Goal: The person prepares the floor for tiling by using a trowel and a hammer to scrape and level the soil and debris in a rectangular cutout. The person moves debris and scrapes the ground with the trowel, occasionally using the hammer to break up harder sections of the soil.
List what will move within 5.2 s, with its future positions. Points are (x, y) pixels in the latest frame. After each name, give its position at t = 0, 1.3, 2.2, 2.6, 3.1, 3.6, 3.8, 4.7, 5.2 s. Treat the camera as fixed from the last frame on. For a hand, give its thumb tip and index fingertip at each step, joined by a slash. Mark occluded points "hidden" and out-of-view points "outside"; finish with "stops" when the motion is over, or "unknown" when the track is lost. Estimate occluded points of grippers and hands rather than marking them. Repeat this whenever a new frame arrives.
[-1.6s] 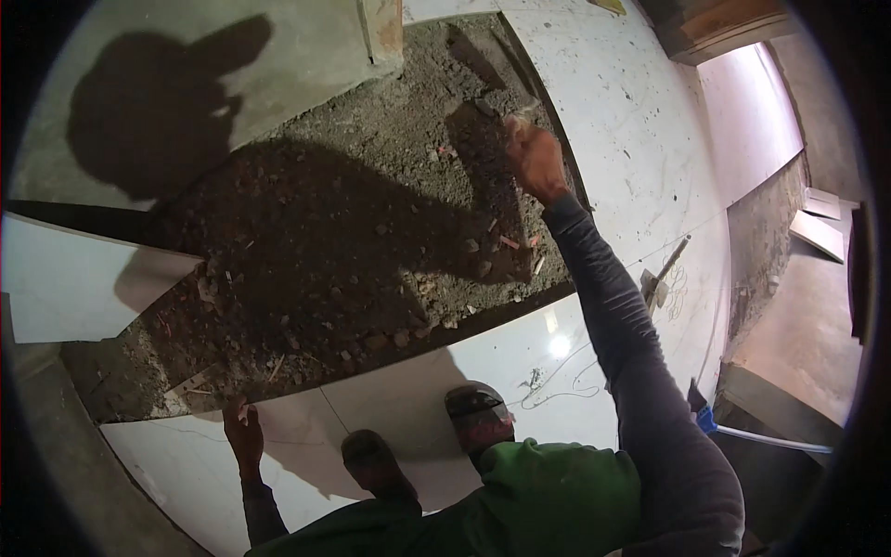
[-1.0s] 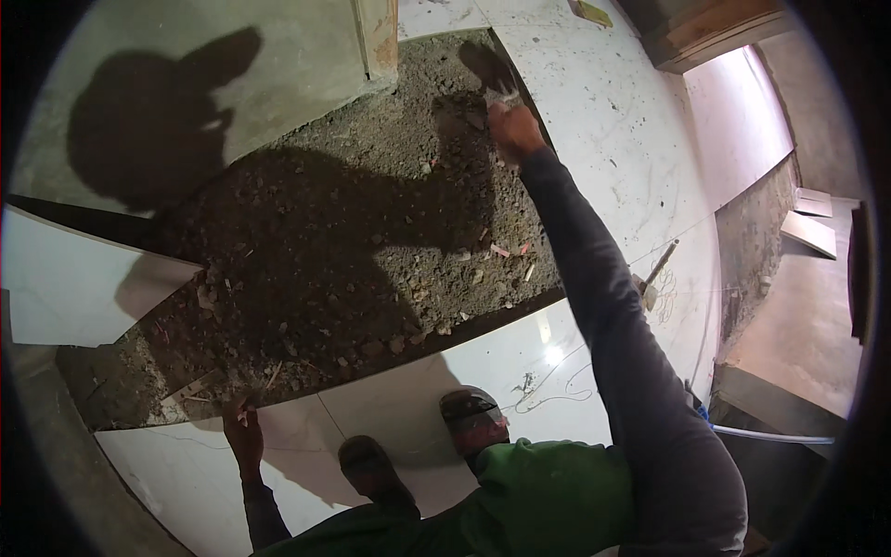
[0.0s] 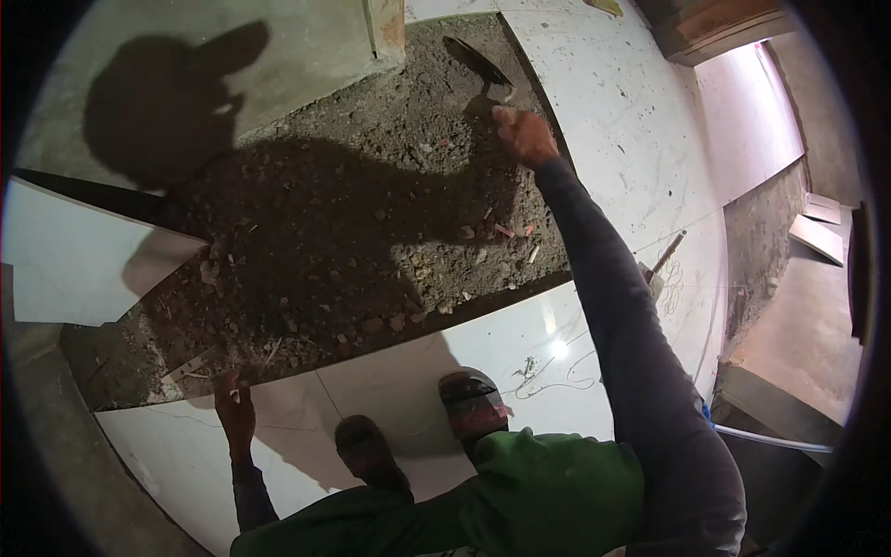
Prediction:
metal trowel with wooden handle: (490, 75) (538, 241) (405, 275) (396, 221) (367, 247) (275, 292) (289, 310) (381, 308) (329, 335)
thin flat wooden strip: (191, 366) (191, 366) (191, 366) (191, 366) (189, 366) (149, 386) (141, 377) stops
left hand: (241, 385)/(235, 372) (253, 367)/(248, 353) (279, 362)/(272, 350) (252, 362)/(240, 350) (231, 355)/(215, 345) (183, 368)/(175, 355) (180, 386)/(165, 381) (241, 465)/(225, 466) (238, 458)/(228, 460)
right hand: (494, 120)/(499, 136) (504, 284)/(494, 294) (393, 339)/(407, 345) (421, 277)/(432, 271) (376, 305)/(387, 293) (291, 341)/(304, 329) (307, 346)/(318, 334) (358, 353)/(371, 349) (310, 378)/(322, 372)

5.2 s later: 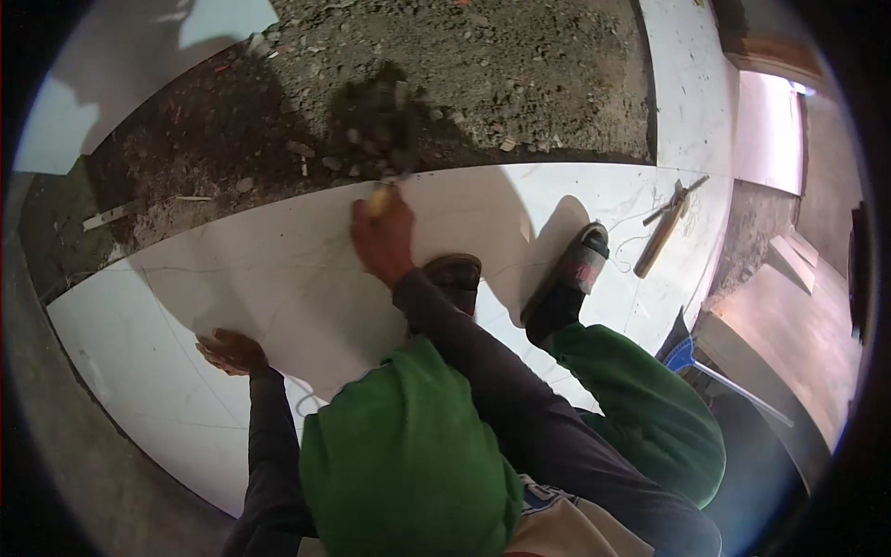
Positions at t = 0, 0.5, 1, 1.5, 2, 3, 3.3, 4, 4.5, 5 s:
metal trowel with wooden handle: (395, 150) (339, 158) (408, 146) (431, 62) outside outside (410, 49) (320, 63) (327, 147) (270, 98)
left hand: (211, 334)/(196, 339) (213, 326)/(195, 330) (212, 332)/(196, 337) (213, 334)/(198, 340) (214, 333)/(197, 337) (213, 334)/(196, 339) (213, 336)/(196, 342) (222, 303)/(202, 320) stops
right hand: (356, 202)/(369, 199) (316, 220)/(333, 206) (359, 207)/(377, 201) (390, 119)/(407, 118) (405, 63)/(421, 55) (431, 65)/(438, 53) (415, 116)/(427, 110) (307, 134)/(327, 129) (306, 206)/(321, 202) (288, 156)/(297, 138)

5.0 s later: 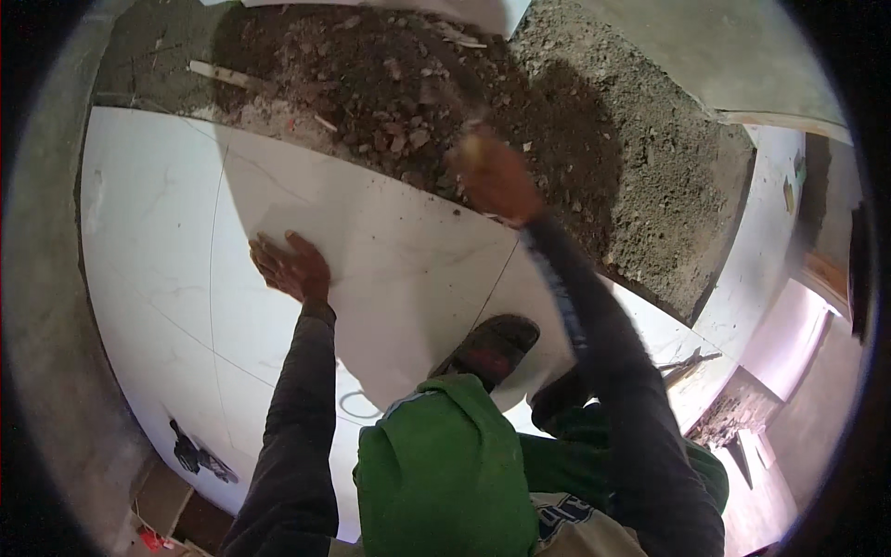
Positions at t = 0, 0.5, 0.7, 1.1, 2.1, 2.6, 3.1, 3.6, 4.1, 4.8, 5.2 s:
metal trowel with wooden handle: (465, 103) (481, 160) (453, 192) (443, 136) (420, 174) (410, 172) (385, 166) (374, 163) (356, 147) (307, 136) (348, 148)
right hand: (450, 161)/(462, 150) (509, 233)/(506, 215) (489, 238)/(492, 218) (473, 198)/(489, 184) (454, 226)/(468, 211) (436, 214)/(454, 205) (410, 201)/(430, 198) (396, 198)/(417, 196) (367, 193)/(388, 195) (321, 181)/(345, 179) (366, 180)/(394, 181)

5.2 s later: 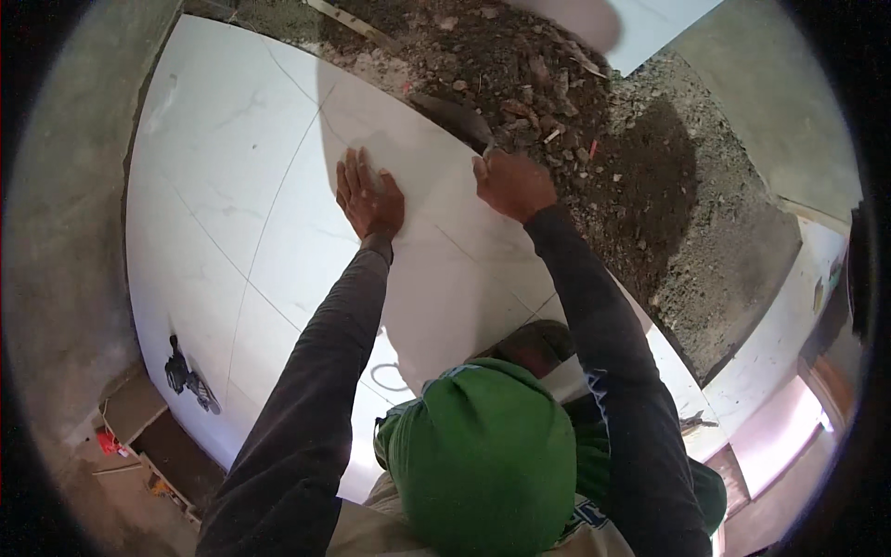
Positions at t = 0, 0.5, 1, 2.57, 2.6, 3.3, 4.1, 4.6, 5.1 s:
metal trowel with wooden handle: (464, 124) (483, 144) (474, 127) (567, 201) (568, 208) (559, 204) (548, 184) (588, 189) (589, 230)
right hand: (474, 159)/(495, 169) (495, 187)/(517, 203) (468, 180)/(485, 185) (577, 275)/(577, 266) (579, 276)/(578, 269) (568, 266)/(578, 266) (554, 245)/(565, 262) (595, 260)/(590, 252) (590, 282)/(599, 285)

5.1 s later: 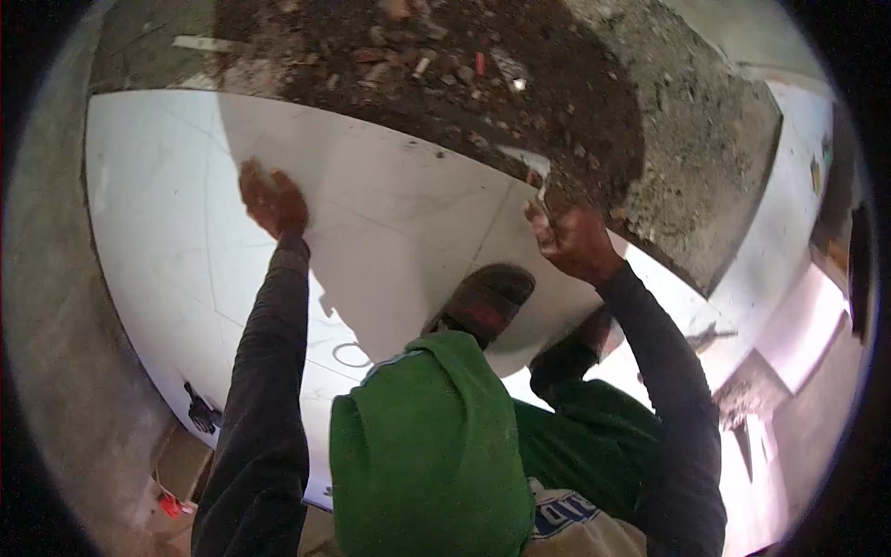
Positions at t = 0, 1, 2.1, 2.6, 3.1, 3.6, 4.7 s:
metal trowel with wooden handle: (512, 156) (542, 158) (571, 133) (656, 108) (641, 80) (627, 51) (668, 144)
left hand: (277, 171)/(253, 159) (295, 182)/(271, 171) (280, 190)/(262, 174) (280, 189)/(259, 172) (281, 193)/(262, 176) (282, 192)/(262, 179) (283, 184)/(262, 168)
right hand: (528, 214)/(544, 214) (534, 175)/(532, 159) (512, 152)/(535, 152) (607, 150)/(632, 143) (650, 135)/(662, 124) (653, 89)/(657, 72) (676, 196)/(680, 178)

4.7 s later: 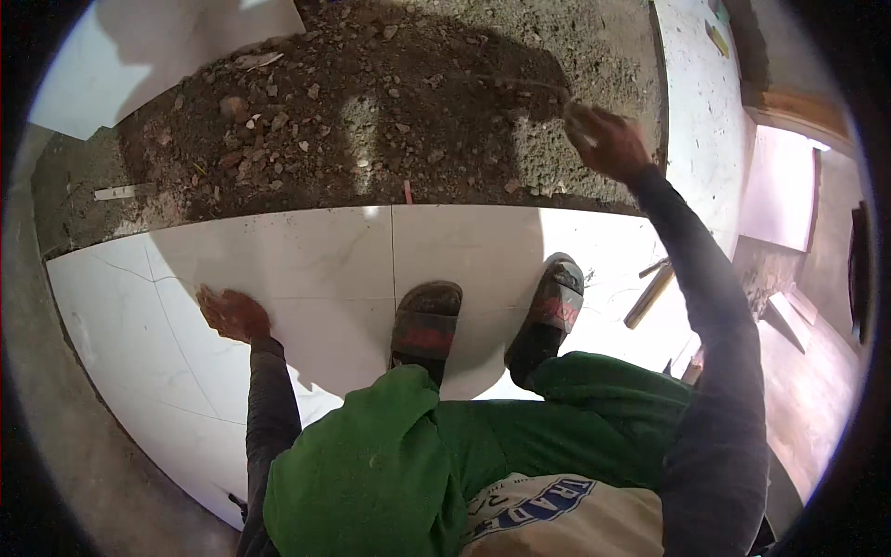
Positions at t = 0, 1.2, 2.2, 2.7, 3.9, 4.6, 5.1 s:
metal trowel with wooden handle: (532, 88) (477, 119) (528, 138) (574, 73) (685, 263) (660, 326) (659, 311)
left hand: (225, 292)/(204, 285) (223, 295)/(204, 287) (287, 186)/(258, 169) (388, 54)/(366, 31) (539, 171)/(554, 107) (525, 189)/(558, 172) (545, 184)/(558, 172)
right hand: (565, 132)/(561, 113) (539, 137)/(523, 119) (526, 200)/(532, 178) (589, 133)/(593, 130) (685, 304)/(689, 297) (649, 371)/(656, 362) (652, 360)/(659, 347)

